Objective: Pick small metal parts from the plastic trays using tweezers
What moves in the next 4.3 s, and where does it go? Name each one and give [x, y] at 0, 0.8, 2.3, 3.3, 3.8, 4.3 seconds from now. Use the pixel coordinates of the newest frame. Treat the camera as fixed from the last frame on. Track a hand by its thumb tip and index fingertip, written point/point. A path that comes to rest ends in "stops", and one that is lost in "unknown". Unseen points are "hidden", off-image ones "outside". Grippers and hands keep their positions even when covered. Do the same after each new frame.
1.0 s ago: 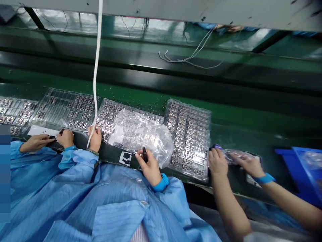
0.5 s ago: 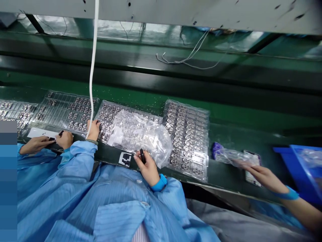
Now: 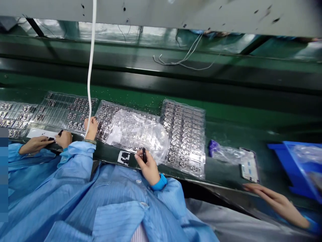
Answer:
black tweezers: [144, 155] [162, 158] [160, 152] [162, 151] [153, 151] [156, 136]
small metal part: hidden [141, 153] [143, 150] [145, 150] [140, 148] [109, 123]
left hand: [95, 120]/[95, 119] [140, 158]/[143, 150] [143, 157]/[146, 150] [143, 150]/[144, 150] [140, 143]/[138, 148] [113, 119]/[114, 122]
right hand: [136, 155]/[137, 156] [145, 156]/[148, 154] [146, 150]/[149, 150] [149, 151]/[147, 152] [144, 149]/[142, 149] [146, 134]/[145, 136]

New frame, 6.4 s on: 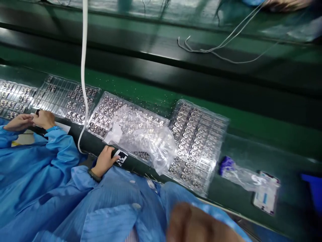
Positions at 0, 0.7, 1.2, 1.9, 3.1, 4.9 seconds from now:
black tweezers: hidden [133, 164] [134, 168] [134, 165] [147, 174] [179, 182]
clear plastic bag with white labels: [142, 136] [142, 136] [142, 136] [142, 136] [142, 136] [150, 160]
small metal part: hidden hidden [127, 162] [127, 159] [137, 167] hidden
small white sheet with black stickers: [120, 157] [124, 170] [129, 182] [129, 182] [129, 182] hidden
left hand: [118, 156]/[114, 151] [124, 161]/[122, 158] [127, 167]/[126, 158] [127, 164]/[127, 155] [136, 170]/[137, 164] unknown

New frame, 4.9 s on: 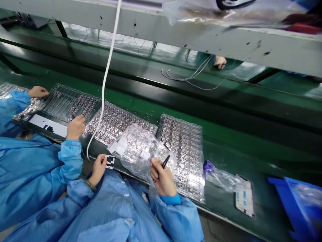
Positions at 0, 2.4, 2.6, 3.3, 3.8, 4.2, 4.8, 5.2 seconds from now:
black tweezers: [165, 163] [147, 150] [147, 150] [171, 138] [183, 110] [180, 105] [176, 100] [176, 101]
clear plastic bag with white labels: [142, 153] [142, 148] [142, 149] [144, 144] [155, 122] stops
small metal part: hidden hidden [102, 109] [120, 93] [157, 98] [164, 96] [165, 97] [167, 98]
right hand: [152, 160]/[151, 164] [136, 148]/[137, 151] [136, 148]/[136, 151] [160, 134]/[158, 140] [175, 106]/[174, 111] [174, 102]/[173, 106] [169, 97]/[166, 101] [168, 98]/[165, 101]

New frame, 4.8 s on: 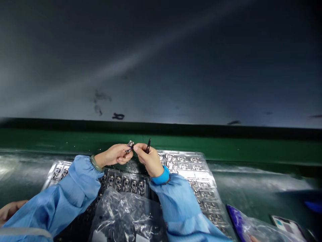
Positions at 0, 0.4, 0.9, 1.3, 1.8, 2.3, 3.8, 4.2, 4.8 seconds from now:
black tweezers: [148, 147] [148, 148] [150, 152] [149, 159] [146, 160] [147, 160] hidden [120, 157] outside
small metal part: [130, 145] [133, 148] [134, 151] [128, 159] [125, 158] [125, 162] hidden hidden hidden
left hand: [130, 147]/[127, 156] [135, 152]/[131, 158] [136, 156]/[134, 160] [132, 162]/[136, 165] [129, 162]/[137, 159] [129, 166]/[126, 176] [107, 143]/[109, 139] [94, 144]/[104, 138] [31, 181]/[37, 169]
right hand: [135, 147]/[134, 149] [134, 148]/[133, 149] [135, 150]/[134, 152] [132, 157]/[131, 156] [129, 156]/[129, 155] [131, 158]/[136, 152] [143, 117]/[142, 120] [111, 173]/[111, 152] outside/[111, 236]

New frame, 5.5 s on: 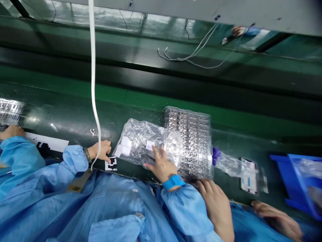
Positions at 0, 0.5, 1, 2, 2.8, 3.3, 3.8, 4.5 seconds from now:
black tweezers: hidden hidden [199, 160] hidden [181, 141] stops
clear plastic bag with white labels: [147, 145] [147, 144] [149, 147] [146, 141] [140, 135] [139, 132] [137, 136] [139, 139]
small white sheet with black stickers: [111, 164] [109, 157] [113, 119] stops
left hand: [109, 163]/[108, 154] [107, 155]/[105, 153] [106, 120]/[102, 120] [124, 130]/[121, 132] [122, 127]/[120, 130] [123, 131]/[120, 129] [125, 132]/[124, 131] [125, 132]/[123, 131]
right hand: [146, 162]/[153, 147] [146, 158]/[148, 148] [192, 157]/[192, 157] [184, 156]/[178, 155] [154, 145]/[154, 141] [150, 137]/[144, 135] [136, 139]/[139, 127] [146, 138]/[143, 139]

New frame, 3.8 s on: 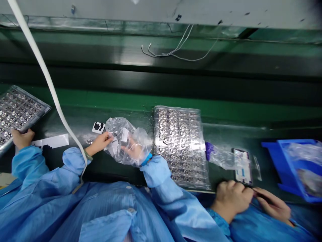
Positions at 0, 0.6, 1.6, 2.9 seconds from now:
black tweezers: [169, 143] [169, 143] [176, 157] hidden
left hand: [112, 140]/[111, 138] [112, 139]/[110, 138] [105, 137]/[102, 130] [106, 142]/[100, 142]
right hand: [122, 147]/[126, 133] [133, 145]/[131, 145] [192, 172]/[199, 165] [129, 160]/[139, 144]

